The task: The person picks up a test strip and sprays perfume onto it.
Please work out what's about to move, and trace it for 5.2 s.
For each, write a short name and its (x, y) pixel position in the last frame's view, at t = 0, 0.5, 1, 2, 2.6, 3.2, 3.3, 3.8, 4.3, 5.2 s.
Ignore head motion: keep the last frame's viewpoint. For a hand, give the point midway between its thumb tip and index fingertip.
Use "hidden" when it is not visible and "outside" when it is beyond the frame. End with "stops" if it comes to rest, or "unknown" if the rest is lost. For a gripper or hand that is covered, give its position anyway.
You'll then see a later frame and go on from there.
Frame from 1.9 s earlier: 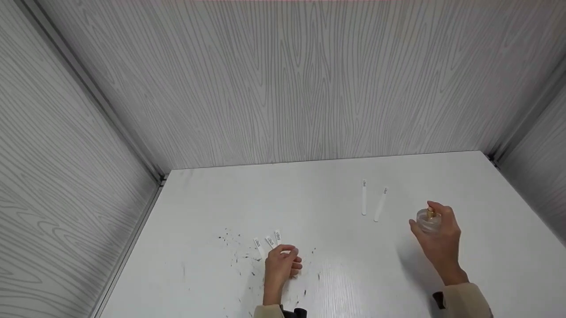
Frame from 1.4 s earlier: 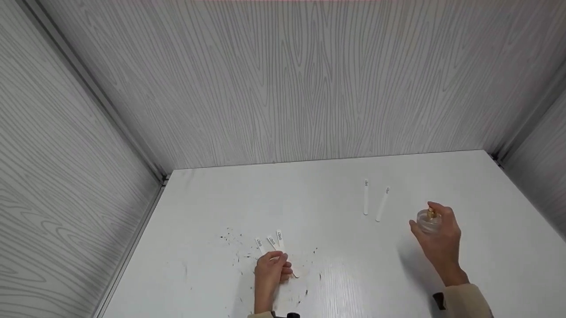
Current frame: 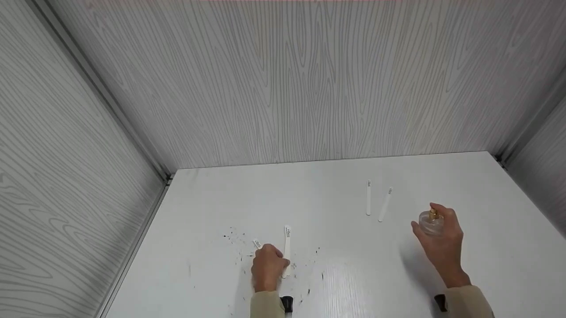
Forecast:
clear glass perfume bottle: (431, 222) (432, 223) (431, 223) (422, 220) (419, 218) (417, 218) (417, 218) (416, 217) (420, 217) (422, 216)
white paper test strip: hidden (295, 241) (304, 226) (355, 216) (359, 214) (368, 215) (371, 214) (371, 216) (369, 218) (366, 219)
left hand: (280, 255) (281, 248) (301, 231) (350, 221) (354, 219) (361, 220) (362, 220) (363, 221) (361, 223) (357, 223)
right hand: (419, 211) (420, 211) (418, 211) (411, 208) (408, 207) (407, 207) (407, 207) (407, 207) (410, 205) (412, 205)

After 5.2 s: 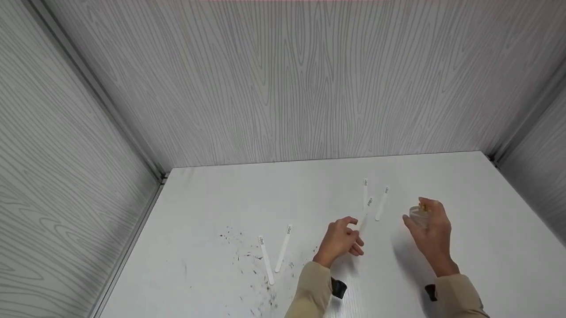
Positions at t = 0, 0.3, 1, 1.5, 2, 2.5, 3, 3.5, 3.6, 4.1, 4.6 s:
white paper test strip: (363, 218) (363, 218) (355, 215) (354, 209) (350, 203) (344, 197) stops
left hand: (355, 222) (355, 222) (349, 220) (348, 219) (345, 211) (340, 202) (340, 204) (327, 215) (324, 216) (309, 222) (293, 228)

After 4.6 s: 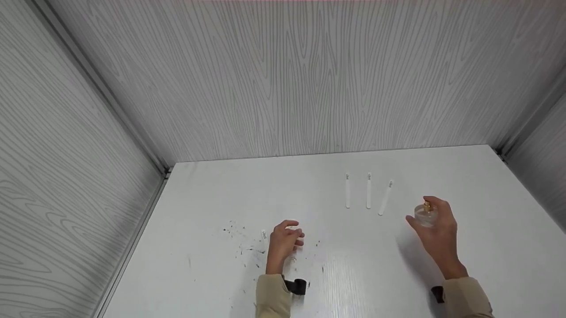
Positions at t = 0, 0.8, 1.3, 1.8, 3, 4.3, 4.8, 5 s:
white paper test strip: (286, 242) (286, 242) (288, 238) (295, 226) (306, 225) (336, 213) (343, 214) (347, 212)
left hand: (296, 223) (272, 235) (277, 238) (284, 227) (295, 228) (332, 220) (340, 221) (343, 221)

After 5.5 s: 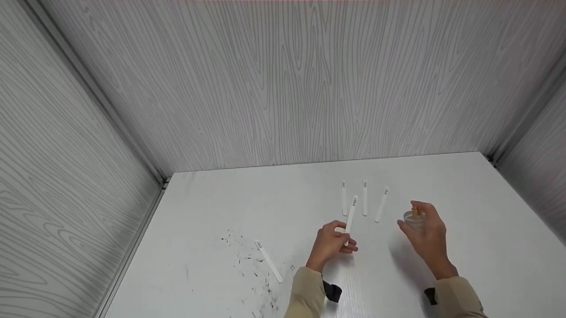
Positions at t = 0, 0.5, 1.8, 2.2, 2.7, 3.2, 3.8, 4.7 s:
white paper test strip: (350, 220) (355, 222) (357, 223) (357, 223) (357, 223) (356, 221) (350, 220) (337, 204)
left hand: (346, 228) (347, 227) (349, 228) (349, 228) (348, 229) (348, 227) (344, 226) (335, 212)

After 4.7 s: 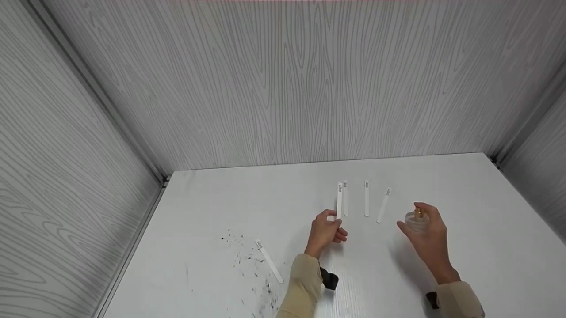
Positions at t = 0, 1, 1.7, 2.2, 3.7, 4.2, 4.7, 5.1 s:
left hand: (337, 212) (330, 206) (329, 204) (329, 213) (284, 242) (265, 252) (264, 254) (269, 251)

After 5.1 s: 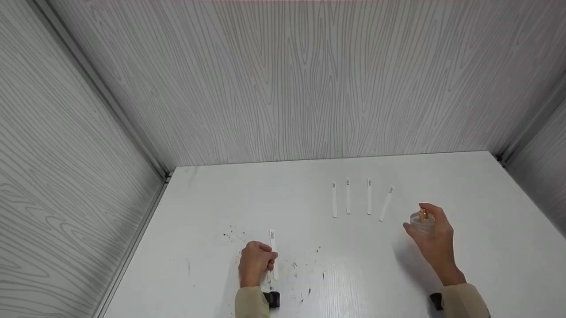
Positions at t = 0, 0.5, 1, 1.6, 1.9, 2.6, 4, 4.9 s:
white paper test strip: (274, 254) (275, 239) (279, 241) (289, 247) (291, 230) (318, 222) (349, 222) (350, 224)
left hand: (270, 247) (269, 241) (264, 244) (271, 245) (284, 234) (314, 227) (344, 228) (344, 228)

